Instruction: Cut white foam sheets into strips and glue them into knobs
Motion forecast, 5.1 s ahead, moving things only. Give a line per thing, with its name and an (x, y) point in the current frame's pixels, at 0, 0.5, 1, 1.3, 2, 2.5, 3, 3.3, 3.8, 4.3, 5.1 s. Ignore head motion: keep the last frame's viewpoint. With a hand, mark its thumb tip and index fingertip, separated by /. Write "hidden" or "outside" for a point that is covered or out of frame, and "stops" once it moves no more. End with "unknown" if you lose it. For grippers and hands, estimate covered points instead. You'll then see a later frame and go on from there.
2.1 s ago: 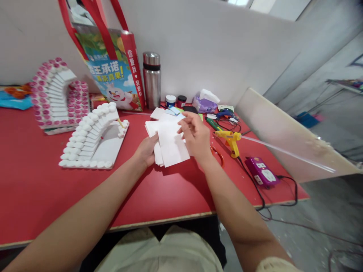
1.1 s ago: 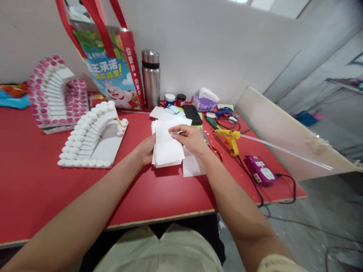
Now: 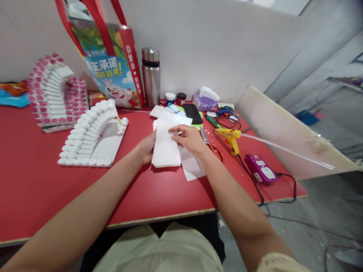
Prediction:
stack of white sheets: (166, 147) (165, 145) (151, 131) (151, 131) (154, 134) (157, 145) (167, 146) (147, 129) (146, 130) (149, 131) (160, 137)
thin white sheet: (192, 162) (192, 162) (192, 162) (192, 162) (193, 157) (173, 144) (168, 143) hidden hidden hidden hidden
thin white sheet: (181, 120) (181, 120) (181, 120) (181, 120) (181, 120) (181, 120) (181, 120) (181, 120) (181, 120) (176, 126) (186, 126)
thin white sheet: hidden hidden hidden hidden hidden hidden hidden (174, 134) (172, 149) (179, 149) (179, 149)
left hand: (166, 130)/(177, 132) (164, 130)/(170, 132) (147, 122)/(155, 121) (145, 122)/(153, 120) (150, 124)/(158, 124) (171, 136)/(174, 139) (170, 133)/(172, 136) (144, 122)/(149, 119) (143, 122)/(147, 118) (146, 124)/(151, 121) (159, 129)/(161, 128)
right hand: (172, 138)/(168, 132) (173, 136)/(170, 129) (192, 133)/(190, 132) (179, 139)/(179, 134) (190, 145)/(190, 142) (172, 133)/(175, 129) (175, 128)/(178, 128) (181, 135)/(182, 130) (176, 140)/(177, 142) (185, 135)/(185, 133) (191, 119)/(195, 120)

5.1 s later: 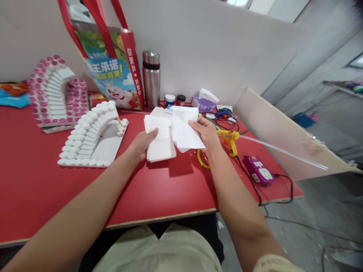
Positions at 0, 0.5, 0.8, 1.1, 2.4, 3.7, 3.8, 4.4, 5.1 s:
stack of white sheets: (160, 138) (168, 147) (164, 148) (164, 143) (162, 137) (160, 132) stops
thin white sheet: (187, 128) (171, 139) (171, 136) (169, 136) hidden hidden hidden hidden hidden
thin white sheet: (183, 150) hidden hidden hidden (182, 141) (186, 122) (186, 122) (164, 145) (164, 127)
left hand: (159, 130)/(161, 129) (169, 132)/(175, 133) (164, 129)/(174, 130) (162, 127)/(171, 128) (159, 136)/(149, 117) (165, 134)/(167, 130) (164, 132)/(166, 130) (161, 129)/(161, 128) (163, 130)/(159, 124)
right hand: (191, 121)/(194, 121) (165, 131)/(168, 128) (178, 128)/(183, 124) (174, 133)/(177, 129) (185, 136)/(185, 135) (191, 118)/(194, 118) (190, 119)/(193, 119) (168, 140)/(169, 138) (162, 149)/(162, 146)

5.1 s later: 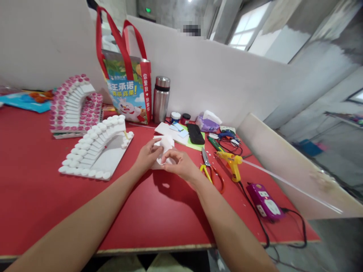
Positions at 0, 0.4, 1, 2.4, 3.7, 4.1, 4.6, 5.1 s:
thin white sheet: (166, 147) (161, 143) (173, 158) (154, 150) (165, 155) (167, 154) (166, 154) (169, 159)
left hand: (165, 146)/(162, 140) (165, 147)/(163, 153) (165, 148)/(157, 129) (158, 141)/(156, 140) (162, 145)/(162, 135) (170, 151)/(164, 136) (169, 156)/(166, 137) (172, 155)/(172, 143)
right hand: (162, 167)/(162, 164) (160, 170)/(157, 168) (185, 145)/(190, 142) (181, 143)/(186, 136) (173, 147)/(176, 145) (168, 153)/(169, 148) (159, 155)/(164, 146) (171, 150)/(169, 153)

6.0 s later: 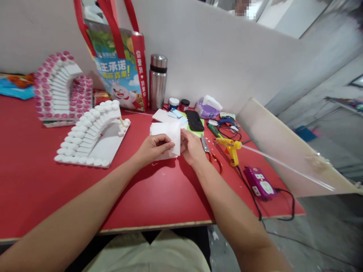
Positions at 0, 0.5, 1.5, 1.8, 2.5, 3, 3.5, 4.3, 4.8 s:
thin white sheet: (172, 140) (168, 135) (162, 130) (169, 132) (171, 153) (171, 149) (174, 143) (170, 137) (172, 136)
left hand: (176, 145)/(171, 149) (168, 135)/(164, 139) (149, 127)/(155, 122) (160, 134)/(165, 131) (172, 134)/(170, 141) (167, 132)/(167, 133) (172, 145)/(171, 128) (152, 123)/(150, 125) (158, 128)/(157, 126)
right hand: (180, 127)/(178, 132) (178, 129)/(175, 131) (193, 123)/(200, 116) (166, 140)/(176, 121) (170, 144)/(173, 145) (163, 153)/(168, 125) (175, 142)/(173, 135) (183, 152)/(190, 157) (182, 131)/(183, 132)

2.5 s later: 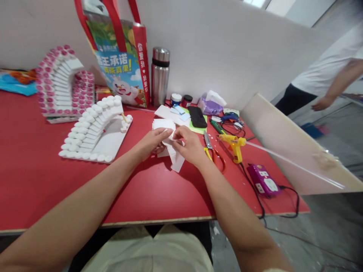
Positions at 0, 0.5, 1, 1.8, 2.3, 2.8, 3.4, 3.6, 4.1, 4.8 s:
thin white sheet: (174, 150) (174, 145) (177, 139) (172, 133) (174, 132) (172, 135) (171, 134) (172, 136) (171, 140) (180, 149)
left hand: (175, 129)/(173, 137) (170, 128)/(170, 129) (175, 141)/(174, 124) (155, 119)/(153, 121) (161, 123)/(160, 122) (165, 127)/(162, 128) (174, 134)/(171, 128) (174, 140)/(173, 130) (173, 140)/(173, 130) (174, 136)/(170, 135)
right hand: (172, 141)/(176, 141) (165, 149)/(171, 121) (178, 138)/(176, 131) (185, 148)/(192, 153) (185, 127)/(186, 128) (189, 123)/(194, 112) (173, 142)/(168, 136) (171, 142)/(169, 140) (170, 140)/(172, 146) (171, 144)/(170, 148)

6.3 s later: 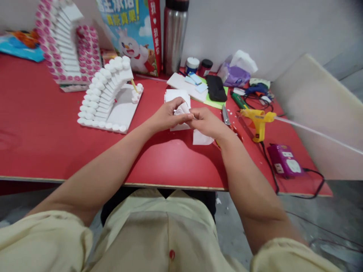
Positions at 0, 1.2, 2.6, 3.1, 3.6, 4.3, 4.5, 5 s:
thin white sheet: (196, 128) (206, 132) (206, 137) (209, 134) (205, 137) (189, 118) (190, 117) (203, 136)
left hand: (196, 118)/(187, 113) (191, 112)/(181, 108) (189, 108)/(188, 112) (194, 112)/(188, 110) (189, 112)/(192, 111) (189, 112)/(183, 118) (192, 111)/(186, 117) (186, 108)/(182, 117)
right hand: (180, 119)/(183, 125) (187, 107)/(188, 116) (190, 109)/(194, 116) (192, 113)/(194, 117) (192, 107)/(195, 114) (190, 114)/(187, 116) (191, 111)/(193, 116) (189, 108)/(193, 115)

